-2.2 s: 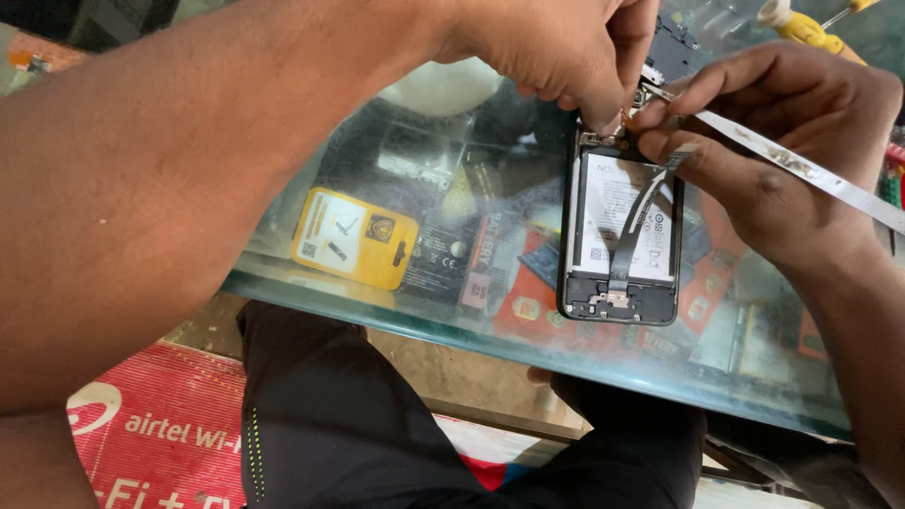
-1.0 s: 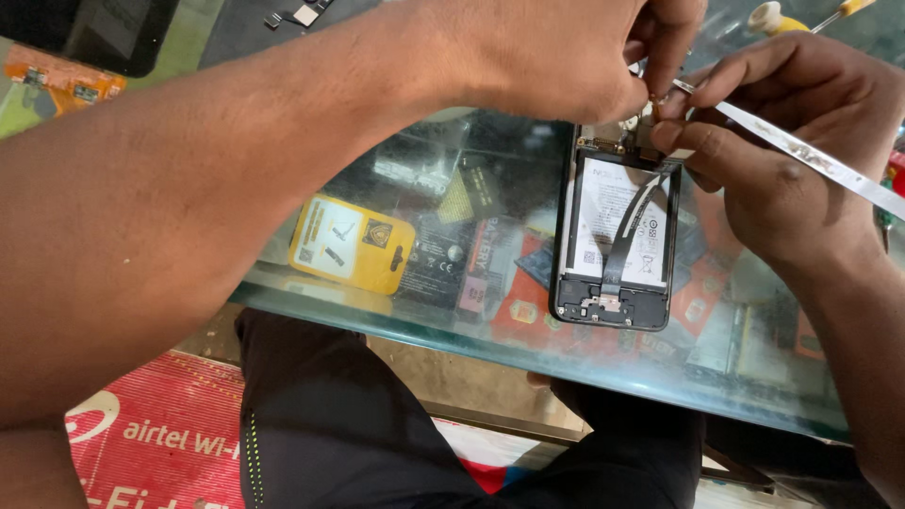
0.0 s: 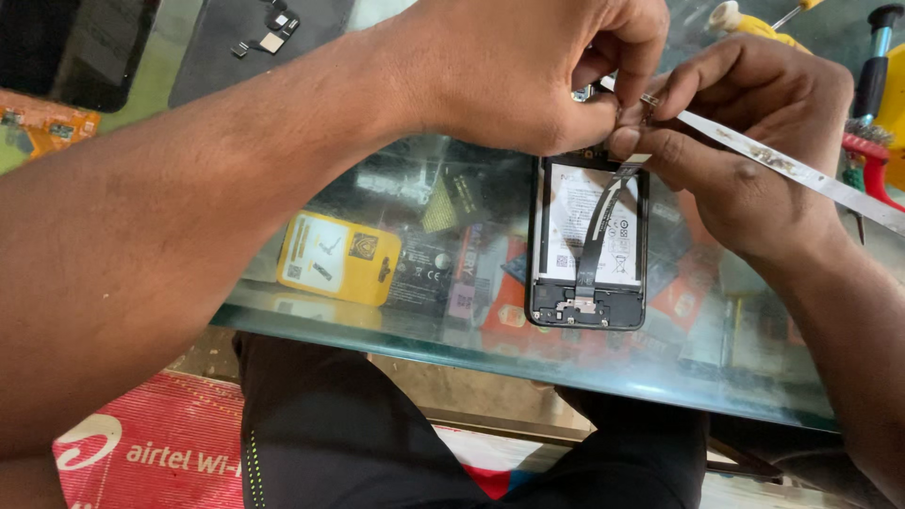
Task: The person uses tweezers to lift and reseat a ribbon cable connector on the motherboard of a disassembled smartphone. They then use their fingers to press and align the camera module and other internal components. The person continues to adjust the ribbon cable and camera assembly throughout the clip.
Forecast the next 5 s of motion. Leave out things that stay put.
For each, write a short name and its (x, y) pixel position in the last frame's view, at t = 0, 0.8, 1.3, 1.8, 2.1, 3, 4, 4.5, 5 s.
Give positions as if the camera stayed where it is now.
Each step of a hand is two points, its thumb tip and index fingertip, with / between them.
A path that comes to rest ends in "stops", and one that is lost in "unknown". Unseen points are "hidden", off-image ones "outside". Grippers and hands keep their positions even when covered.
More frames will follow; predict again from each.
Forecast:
metal tweezers: (772, 158) (810, 145) (801, 156) (760, 182) (741, 223) (706, 242) stops
left hand: (608, 122)/(600, 106) (645, 124)/(633, 115) (652, 142)/(627, 128) (598, 153)/(602, 147) (578, 124)/(589, 126) (530, 170)/(537, 152) (540, 176)/(542, 152) (541, 174)/(542, 152) (547, 178)/(544, 151)
right hand: (632, 127)/(661, 111) (662, 129)/(695, 108) (649, 129)/(688, 113) (625, 161)/(665, 138) (619, 184)/(650, 168) (589, 193)/(612, 193) stops

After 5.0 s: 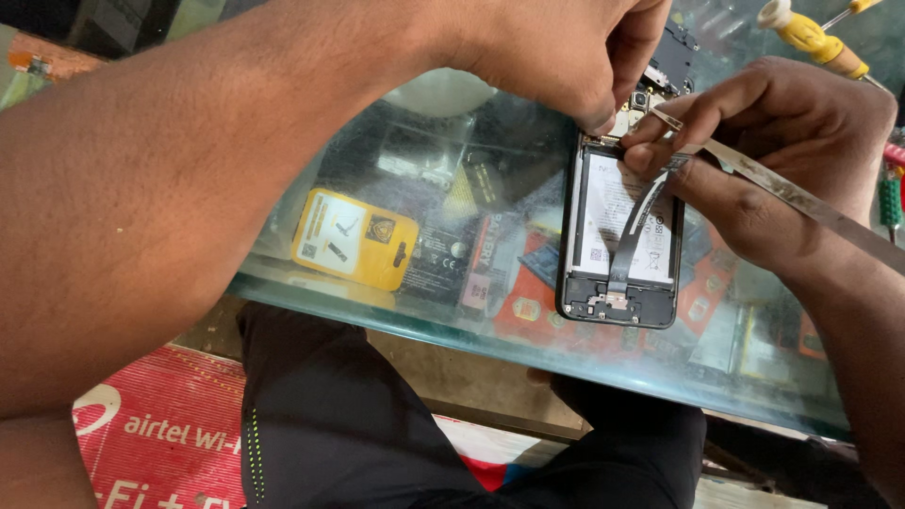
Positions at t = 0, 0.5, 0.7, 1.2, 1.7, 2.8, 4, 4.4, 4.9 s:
metal tweezers: (789, 194) (792, 195) (792, 195) (792, 193) (790, 193) (837, 146) (843, 201) (821, 206) (821, 210)
left hand: (597, 127)/(597, 95) (598, 131)/(604, 96) (600, 129)/(601, 96) (599, 137)/(603, 99) (597, 140)/(597, 100) (598, 134)/(596, 122) (707, 127)/(675, 98) (634, 130)/(639, 105) (632, 122)/(639, 106)
right hand: (649, 146)/(680, 138) (650, 149)/(678, 142) (651, 150)/(676, 143) (649, 154)/(680, 149) (650, 152)/(681, 148) (709, 125)/(738, 110) (674, 184)/(747, 136) (663, 182)/(735, 154) (660, 185)/(729, 155)

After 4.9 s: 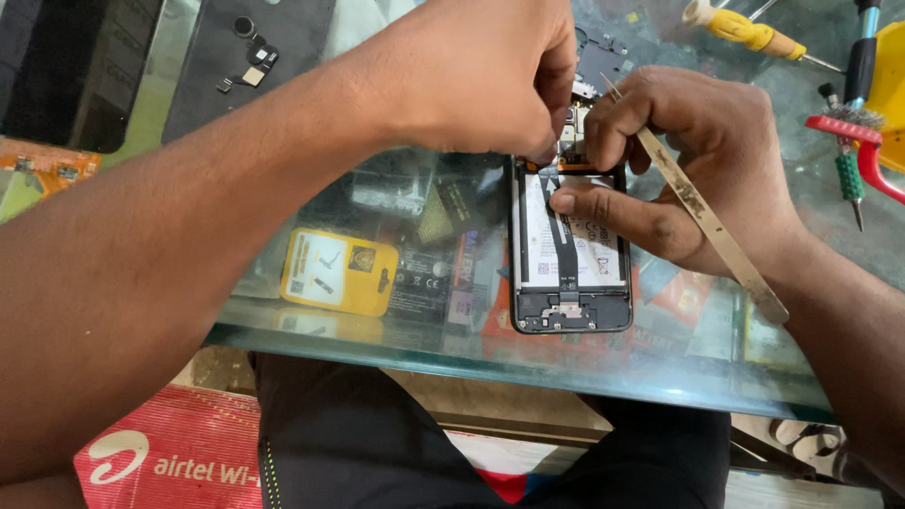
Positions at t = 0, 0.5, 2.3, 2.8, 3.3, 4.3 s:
metal tweezers: (699, 209) (699, 206) (774, 130) (745, 148) (749, 133) (799, 94)
black plastic motherboard cover: (597, 65) (597, 65) (597, 65) (597, 65) (597, 65) (572, 74)
left hand: (529, 149)/(532, 134) (561, 133)/(545, 99) (529, 152)/(525, 128) (536, 157)/(551, 92) (540, 168)/(550, 94) (548, 139)/(574, 100)
right hand: (562, 202)/(613, 169) (563, 194)/(607, 161) (597, 142)/(604, 153) (601, 155)/(607, 155) (615, 139)/(629, 140) (649, 128)/(659, 145)

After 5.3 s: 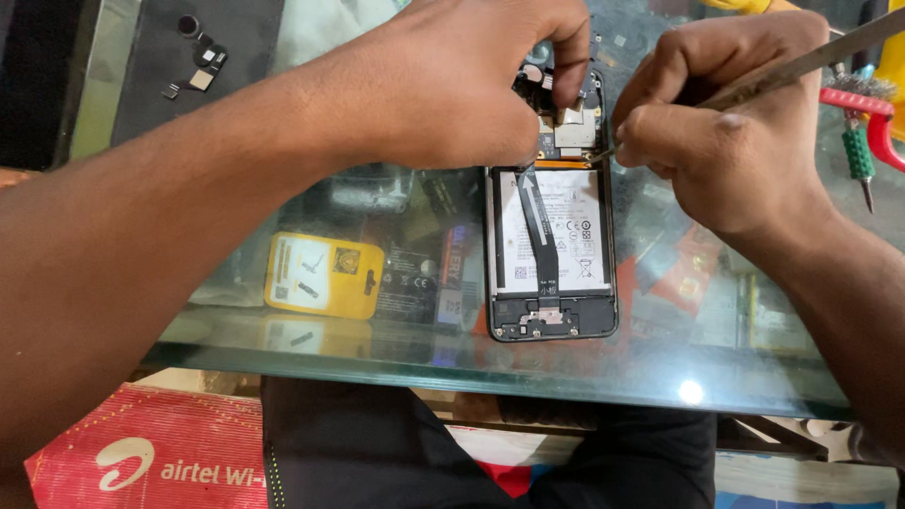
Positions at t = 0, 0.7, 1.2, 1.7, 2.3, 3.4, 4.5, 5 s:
metal tweezers: (756, 85) (759, 87) (810, 67) (782, 71) (742, 112) (741, 107) (719, 129) (731, 147)
black plastic motherboard cover: (544, 68) (545, 65) (548, 54) (549, 53) (548, 41) (554, 108) (566, 98) (549, 106)
left hand: (519, 147)/(553, 89) (512, 147)/(544, 89) (548, 136)/(552, 61) (527, 52)/outside (542, 25)/outside (507, 169)/(511, 37) (503, 169)/(503, 52) (520, 148)/(499, 44)
right hand: (627, 116)/(639, 135) (624, 121)/(638, 134) (683, 44)/(698, 99) (651, 2)/(647, 29) (595, 102)/(649, 65) (596, 109)/(636, 86) (583, 179)/(658, 89) (595, 218)/(639, 108)

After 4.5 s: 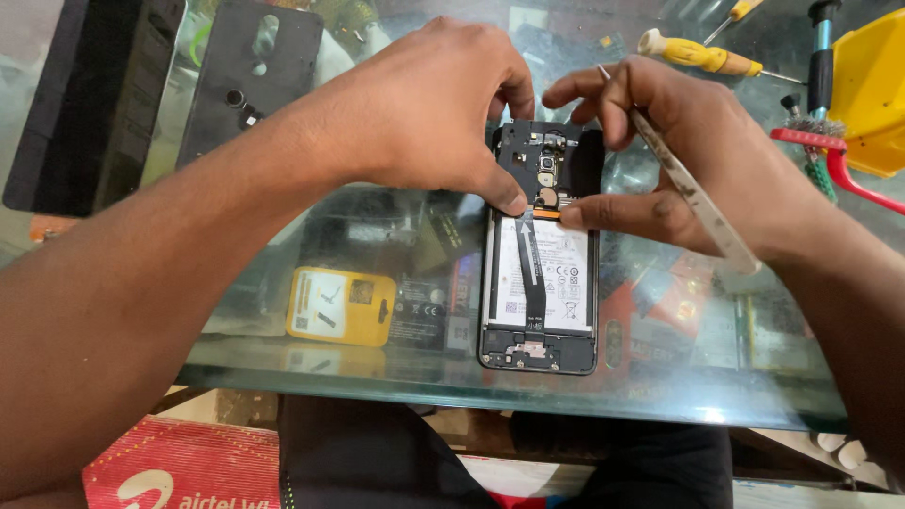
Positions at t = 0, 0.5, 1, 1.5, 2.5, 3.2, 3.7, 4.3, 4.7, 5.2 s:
metal tweezers: (682, 178) (696, 191) (683, 196) (657, 211) (660, 447) (637, 465) outside (767, 106) (749, 113) (745, 112)
opened smartphone with exposed battery: (542, 249) (539, 249) (533, 251) (518, 259) (513, 262) (508, 273) (548, 222) (549, 169) (546, 177) (548, 181)
black plastic motherboard cover: (549, 164) (539, 167) (534, 168) (523, 170) (519, 177) (520, 177) (563, 118) (556, 67) (550, 78) (550, 85)
left hand: (505, 211)/(503, 116) (519, 194)/(499, 110) (492, 211)/(491, 122) (470, 214)/(457, 149) (494, 203)/(492, 130) (504, 209)/(501, 144) (546, 153)/(582, 59) (545, 88)/(579, 12) (543, 101)/(575, 28) (539, 109)/(570, 38)
right hand: (574, 219)/(629, 147) (587, 252)/(617, 160) (599, 255)/(612, 158) (584, 287)/(596, 168) (530, 391)/(623, 383) (519, 425)/(619, 404) outside/(661, 46) (619, 79)/(583, 111) (604, 87)/(579, 121) (598, 92)/(577, 131)

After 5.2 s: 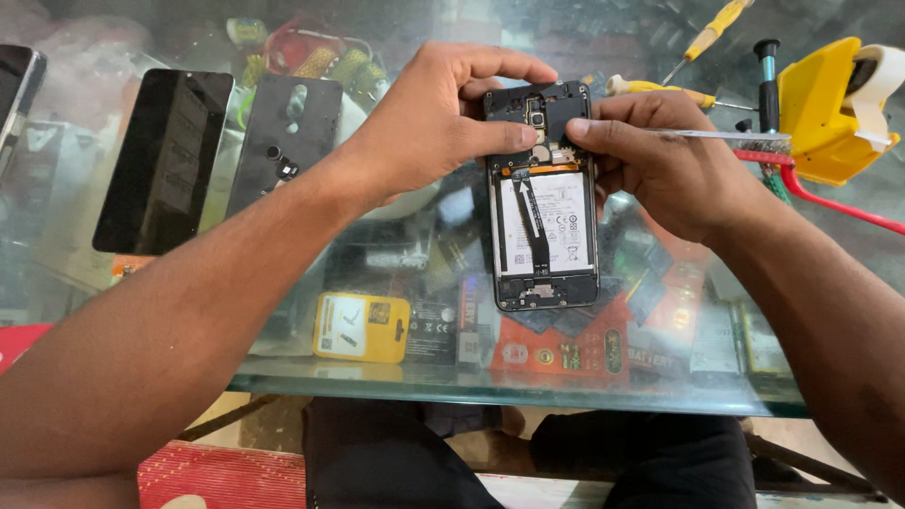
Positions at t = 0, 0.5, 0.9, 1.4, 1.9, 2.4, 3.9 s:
metal tweezers: (700, 134) (690, 132) (690, 131) (686, 133) (686, 133) (680, 132) (696, 128)
left hand: (531, 142)/(552, 84) (524, 142)/(548, 91) (525, 144)/(549, 94) (523, 143)/(548, 96) (524, 143)/(547, 96) (525, 141)/(549, 95) (525, 130)/(538, 98)

